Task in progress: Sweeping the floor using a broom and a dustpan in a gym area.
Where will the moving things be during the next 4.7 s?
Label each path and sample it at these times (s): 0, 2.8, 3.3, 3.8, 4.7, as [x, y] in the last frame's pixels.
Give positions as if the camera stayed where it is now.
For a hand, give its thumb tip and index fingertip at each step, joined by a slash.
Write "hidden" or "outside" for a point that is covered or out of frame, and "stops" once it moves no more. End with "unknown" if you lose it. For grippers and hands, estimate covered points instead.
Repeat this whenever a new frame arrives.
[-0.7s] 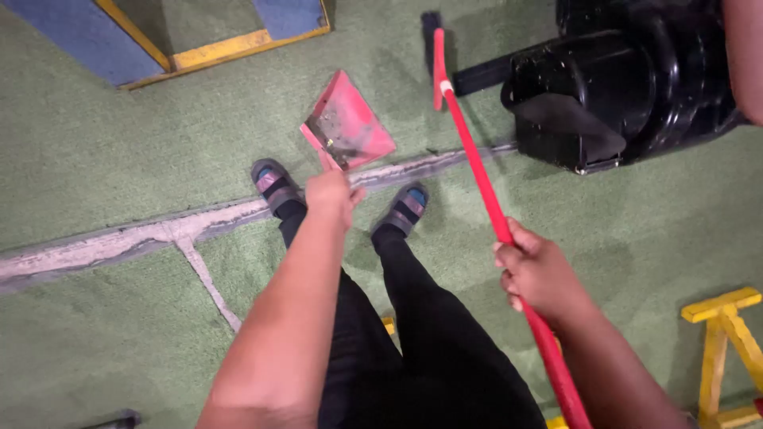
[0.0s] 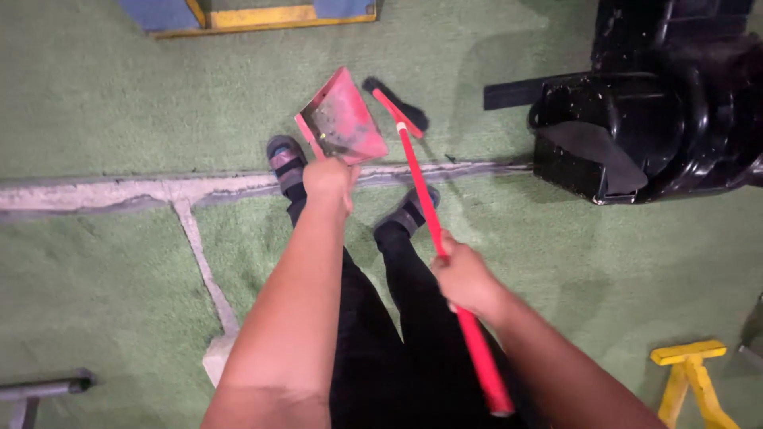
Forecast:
red broom: [424, 200] [343, 112] [326, 125] [321, 133] [420, 142]
red long-handled dustpan: [340, 119] [251, 44] [235, 35] [226, 33] [233, 42]
left hand: [350, 175]/[340, 181] [265, 111]/[266, 110] [261, 98]/[241, 82] [249, 93]/[233, 79] [248, 91]/[235, 79]
right hand: [443, 253]/[446, 238] [363, 186]/[371, 169] [335, 191]/[350, 171] [323, 184]/[338, 184] [407, 196]/[423, 188]

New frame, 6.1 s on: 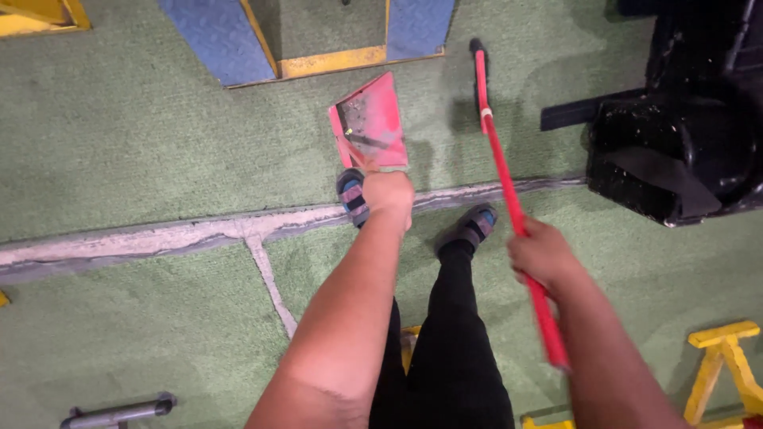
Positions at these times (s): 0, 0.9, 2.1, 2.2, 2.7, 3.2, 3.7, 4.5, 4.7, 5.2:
red broom: [508, 191] [439, 221] [584, 278] [590, 282] [617, 274] [632, 267] [601, 289] [642, 257] [588, 256] [613, 269]
red long-handled dustpan: [370, 125] [377, 123] [438, 172] [462, 178] [523, 201] [517, 179] [536, 186] [521, 180] stops
left hand: [394, 180]/[373, 157] [391, 178]/[366, 158] [421, 231]/[415, 218] [437, 231]/[437, 227] [516, 233]/[506, 225] [516, 219]/[515, 217] [520, 226]/[523, 217] [509, 221]/[510, 219] [506, 218]/[510, 218] [511, 222]/[513, 221]
right hand: [514, 248]/[506, 228] [446, 269]/[448, 249] [583, 344]/[595, 320] [588, 342]/[599, 320] [617, 332]/[622, 311] [630, 329]/[635, 310] [615, 355]/[607, 328] [634, 313]/[628, 292] [584, 304]/[578, 286] [606, 320]/[601, 304]

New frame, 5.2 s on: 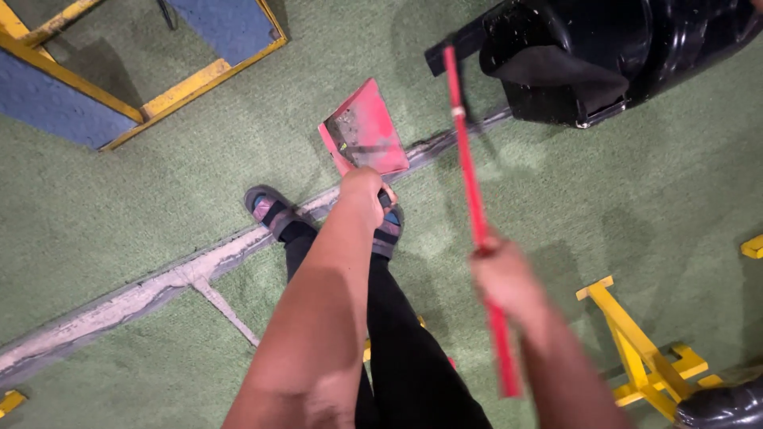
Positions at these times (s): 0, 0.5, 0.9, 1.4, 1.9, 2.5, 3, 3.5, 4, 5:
red broom: [472, 197] [484, 195] [448, 224] [439, 216] [469, 199] [473, 95] [430, 29] outside outside outside
red long-handled dustpan: [362, 131] [362, 133] [358, 136] [357, 134] [358, 143] [345, 31] outside outside outside outside
left hand: [371, 182]/[376, 179] [371, 183]/[376, 179] [373, 182]/[380, 175] [374, 183]/[377, 176] [356, 191]/[359, 186] [325, 87]/[339, 98] [303, 15]/[307, 11] [334, 2]/outside outside [357, 25]/[360, 14]
right hand: [475, 260]/[479, 242] [491, 266]/[495, 243] [488, 278]/[479, 278] [468, 283]/[464, 246] [508, 305]/[507, 258] [507, 219]/[509, 182] [448, 114]/[459, 88] [472, 33]/[478, 27] [460, 22]/[464, 11] outside

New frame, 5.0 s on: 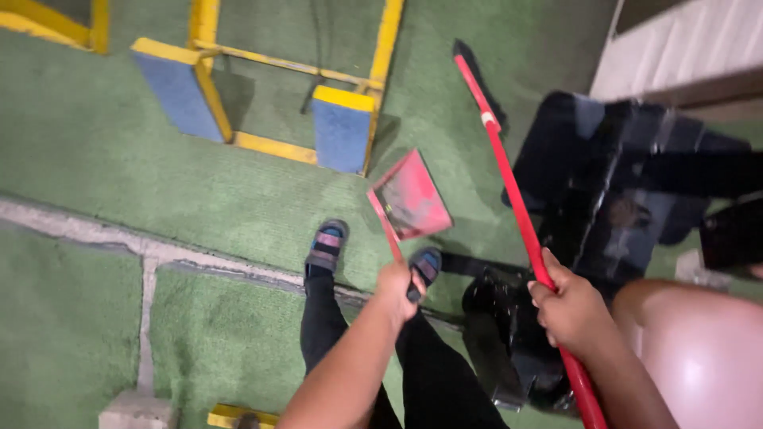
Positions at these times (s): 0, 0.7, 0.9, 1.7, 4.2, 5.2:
red broom: [520, 210] [494, 173] [455, 216] [451, 271] [268, 223] outside
red long-handled dustpan: [409, 199] [370, 223] [366, 222] [367, 221] [156, 278] outside
left hand: [402, 264]/[408, 263] [379, 274]/[387, 272] [376, 272]/[377, 265] [376, 263]/[377, 257] [172, 342]/[173, 327] outside
right hand: [536, 289]/[543, 253] [502, 216]/[507, 203] [473, 267]/[473, 241] [482, 318]/[473, 287] [379, 247]/[393, 251] outside

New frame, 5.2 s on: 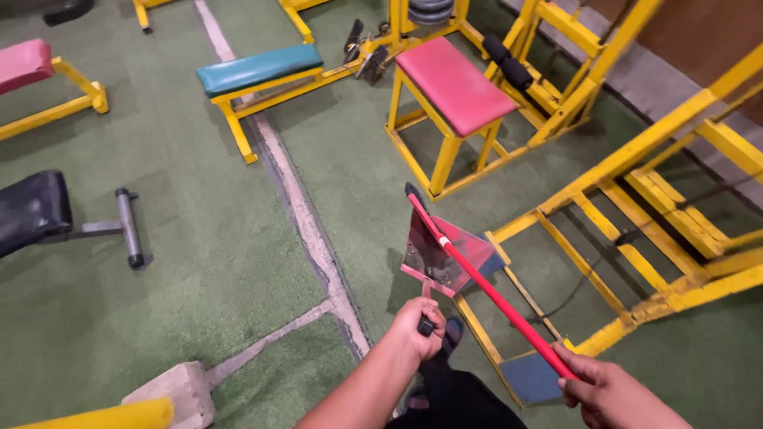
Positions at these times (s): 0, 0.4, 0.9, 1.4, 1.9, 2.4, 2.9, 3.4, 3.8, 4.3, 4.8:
red broom: [489, 290] [478, 244] [506, 212] [549, 204] [560, 171] [580, 169] [609, 175] [664, 162] [689, 160] [708, 152] [718, 144]
red long-handled dustpan: [440, 255] [430, 222] [442, 195] [480, 178] [493, 141] [509, 136] [537, 140] [570, 143] [588, 140] [593, 142] [598, 134]
left hand: [433, 305]/[429, 295] [430, 263]/[422, 252] [438, 227]/[435, 221] [459, 205]/[462, 201] [467, 173]/[470, 169] [483, 167]/[487, 160] [510, 170]/[507, 169] [551, 180]/[549, 175] [582, 170]/[574, 159] [590, 167]/[581, 163] [593, 157]/[589, 155]
right hand: [565, 388]/[548, 353] [557, 315]/[540, 293] [576, 278]/[561, 259] [596, 276]/[582, 257] [585, 221]/[581, 208] [597, 215]/[597, 203] [631, 221]/[626, 211] [693, 198]/[679, 188] [737, 199]/[716, 186] [759, 184]/[731, 174] outside/[742, 166]

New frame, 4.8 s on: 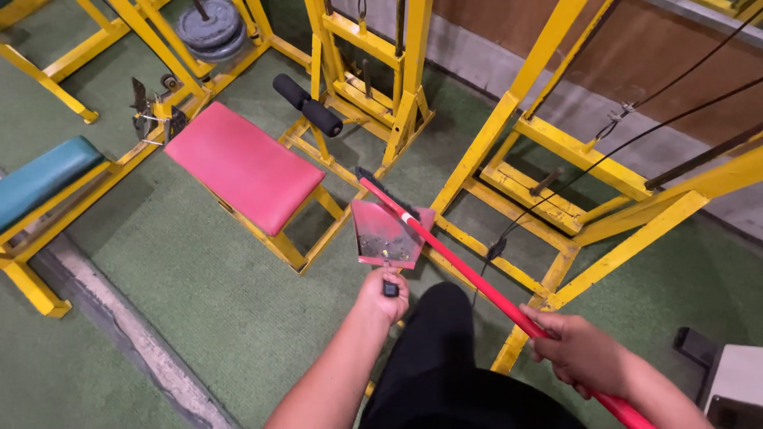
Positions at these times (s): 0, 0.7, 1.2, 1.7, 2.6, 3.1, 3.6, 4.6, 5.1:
red broom: [484, 286] [461, 204] [458, 171] [445, 164] [436, 186] [432, 183] [431, 170] [406, 188] [398, 199]
red long-handled dustpan: [390, 235] [379, 218] [373, 207] [369, 205] [363, 195] [364, 197] [359, 198] [313, 256] [302, 262]
left hand: [392, 269]/[389, 265] [380, 254]/[373, 244] [362, 240]/[367, 229] [366, 245]/[366, 243] [358, 233]/[359, 231] [362, 232]/[362, 231] [348, 250]/[348, 250] [298, 308]/[299, 307] [273, 319]/[278, 312]
right hand: [534, 346]/[516, 309] [511, 234]/[493, 227] [494, 193]/[483, 185] [490, 180]/[479, 179] [472, 203]/[463, 197] [468, 201]/[463, 196] [464, 188]/[459, 182] [441, 195]/[437, 193] [432, 204]/[427, 202]

